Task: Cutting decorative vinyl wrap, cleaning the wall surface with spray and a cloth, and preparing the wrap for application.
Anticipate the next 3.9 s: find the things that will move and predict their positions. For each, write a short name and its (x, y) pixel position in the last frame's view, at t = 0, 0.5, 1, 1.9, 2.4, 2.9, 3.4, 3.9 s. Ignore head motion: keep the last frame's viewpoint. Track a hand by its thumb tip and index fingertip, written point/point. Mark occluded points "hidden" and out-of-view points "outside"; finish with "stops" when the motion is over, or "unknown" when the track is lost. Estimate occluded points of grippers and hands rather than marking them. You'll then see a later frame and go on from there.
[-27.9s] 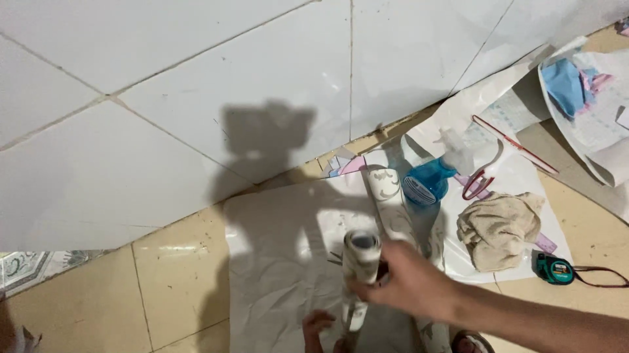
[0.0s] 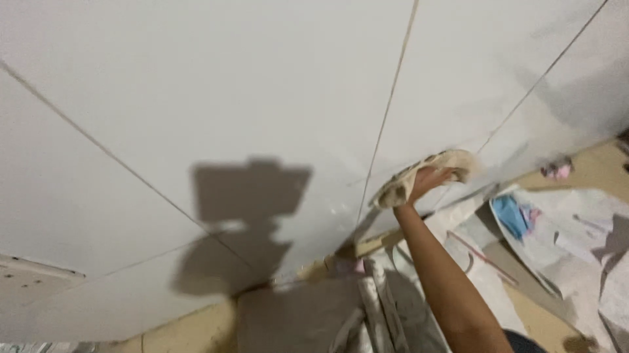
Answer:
beige cleaning cloth: (423, 176) (299, 241) (331, 221) (484, 321) (469, 313) stops
short patterned vinyl roll: hidden hidden (337, 343) outside (339, 314) stops
long patterned vinyl roll: (389, 312) (389, 312) (389, 312) (389, 312) (389, 312) (389, 312) (402, 350) outside
right hand: (429, 167)/(448, 163) (283, 238)/(306, 242) (324, 237)/(321, 222) (487, 318)/(477, 308) (455, 272)/(444, 270) (388, 298)/(380, 304) (375, 317)/(383, 325) outside

